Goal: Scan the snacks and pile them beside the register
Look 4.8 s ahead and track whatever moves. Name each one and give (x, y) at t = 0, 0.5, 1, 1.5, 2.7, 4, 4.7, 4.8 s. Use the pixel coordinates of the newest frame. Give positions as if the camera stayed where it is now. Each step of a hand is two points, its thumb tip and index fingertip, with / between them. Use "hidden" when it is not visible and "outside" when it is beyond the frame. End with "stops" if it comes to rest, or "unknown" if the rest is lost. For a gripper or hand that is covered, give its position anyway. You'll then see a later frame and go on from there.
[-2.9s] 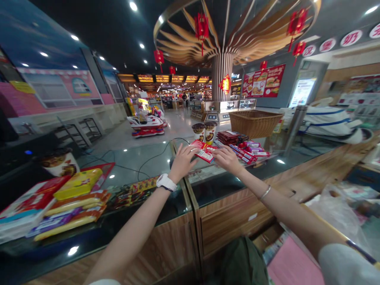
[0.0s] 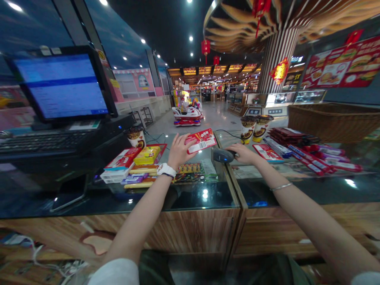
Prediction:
red and blue snack packet: (200, 141) (196, 140) (196, 141) (196, 140) (203, 141) (206, 151) (151, 159) (139, 161)
left hand: (196, 151)/(197, 141) (194, 150)/(194, 141) (193, 152)/(193, 143) (194, 151)/(193, 142) (200, 152)/(200, 141) (204, 159)/(212, 150) (148, 173)/(156, 169) (137, 175)/(144, 170)
right hand: (235, 156)/(223, 151) (225, 158)/(221, 152) (225, 158)/(221, 152) (225, 158)/(220, 150) (232, 158)/(222, 151) (218, 155)/(212, 153) (166, 171)/(160, 168) (155, 173)/(149, 170)

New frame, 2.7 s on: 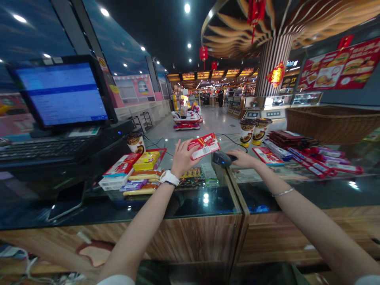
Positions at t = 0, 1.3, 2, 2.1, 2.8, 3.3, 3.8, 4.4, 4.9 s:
red and blue snack packet: (204, 146) (207, 155) (157, 163) (146, 165) (125, 168) stops
left hand: (200, 157)/(200, 146) (205, 163)/(212, 154) (148, 180)/(156, 175) (137, 182)/(144, 177) (108, 185)/(114, 180) (112, 183)/(106, 177) (108, 183)/(110, 177) (108, 186)/(111, 185) (106, 187)/(110, 182)
right hand: (233, 161)/(223, 154) (219, 160)/(213, 157) (166, 176)/(161, 174) (155, 179)/(149, 176) (122, 183)/(118, 179) (126, 180)/(125, 178) (129, 186)/(127, 184) stops

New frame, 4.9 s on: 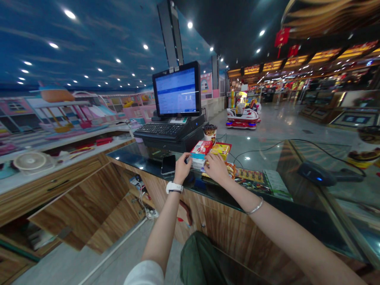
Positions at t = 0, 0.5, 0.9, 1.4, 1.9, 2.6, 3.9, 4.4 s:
left hand: (190, 159)/(192, 156) (190, 159)/(192, 156) (214, 161)/(218, 156) (277, 171)/(287, 164) (358, 187)/(372, 180) outside outside outside
right hand: (206, 164)/(204, 159) (209, 163)/(205, 158) (236, 163)/(229, 152) (298, 176)/(288, 161) (379, 190)/(373, 170) outside outside outside

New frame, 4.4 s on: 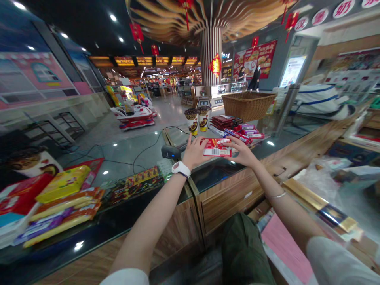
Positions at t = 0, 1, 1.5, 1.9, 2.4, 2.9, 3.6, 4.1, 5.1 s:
red and blue snack packet: (217, 147) (161, 142) (156, 147) (150, 144) (150, 145) (140, 142) (139, 145) (139, 144) (143, 145)
black handheld barcode scanner: (173, 152) (173, 152) (173, 152) (173, 152) (173, 156) (166, 161) (169, 151) (169, 150) (175, 155)
left hand: (213, 157)/(209, 141) (160, 153)/(154, 140) (155, 159)/(155, 150) (150, 157)/(149, 150) (150, 157)/(148, 151) (143, 155)/(140, 150) (141, 157)/(138, 152) (141, 156)/(138, 151) (146, 157)/(144, 146)
right hand: (225, 157)/(222, 146) (176, 148)/(168, 138) (173, 153)/(163, 142) (187, 149)/(173, 143) (183, 156)/(174, 151) (175, 161)/(169, 156) (177, 154)/(174, 149) (177, 153)/(174, 147) (184, 157)/(178, 153)

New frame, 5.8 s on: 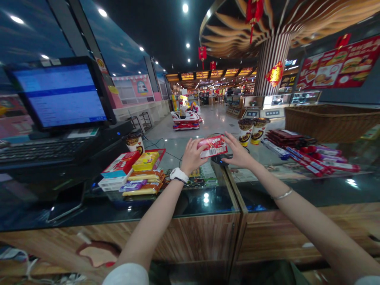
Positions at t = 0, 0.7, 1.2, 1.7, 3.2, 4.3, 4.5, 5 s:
red and blue snack packet: (212, 146) (207, 148) (177, 161) (131, 172) (124, 172) (124, 168) (124, 167) (125, 159)
left hand: (207, 157)/(209, 147) (200, 159)/(209, 150) (170, 175)/(179, 167) (118, 186)/(129, 179) (110, 199)/(110, 183) (112, 196)/(112, 178) (110, 196)/(112, 178) (139, 190)/(141, 172)
right hand: (223, 159)/(221, 137) (216, 159)/(214, 146) (181, 175)/(179, 158) (146, 184)/(132, 181) (120, 183)/(117, 178) (124, 184)/(116, 176) (124, 184)/(116, 175) (151, 185)/(141, 170)

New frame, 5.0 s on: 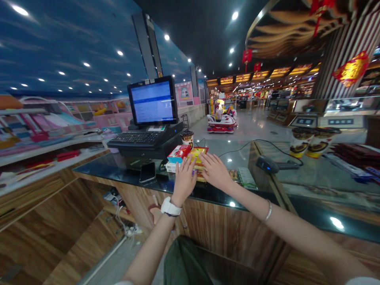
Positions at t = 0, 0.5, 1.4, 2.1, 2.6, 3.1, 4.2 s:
thin red snack stick: hidden hidden hidden outside outside outside (261, 145)
left hand: (195, 172)/(197, 158) (250, 182)/(256, 168) (347, 193)/(362, 183) (355, 187)/(368, 180) (354, 187)/(368, 181) (346, 180)/(365, 169) (255, 148)/(259, 145)
right hand: (204, 170)/(198, 157) (266, 180)/(258, 163) (373, 185)/(375, 166) outside outside outside (268, 147)/(262, 150)

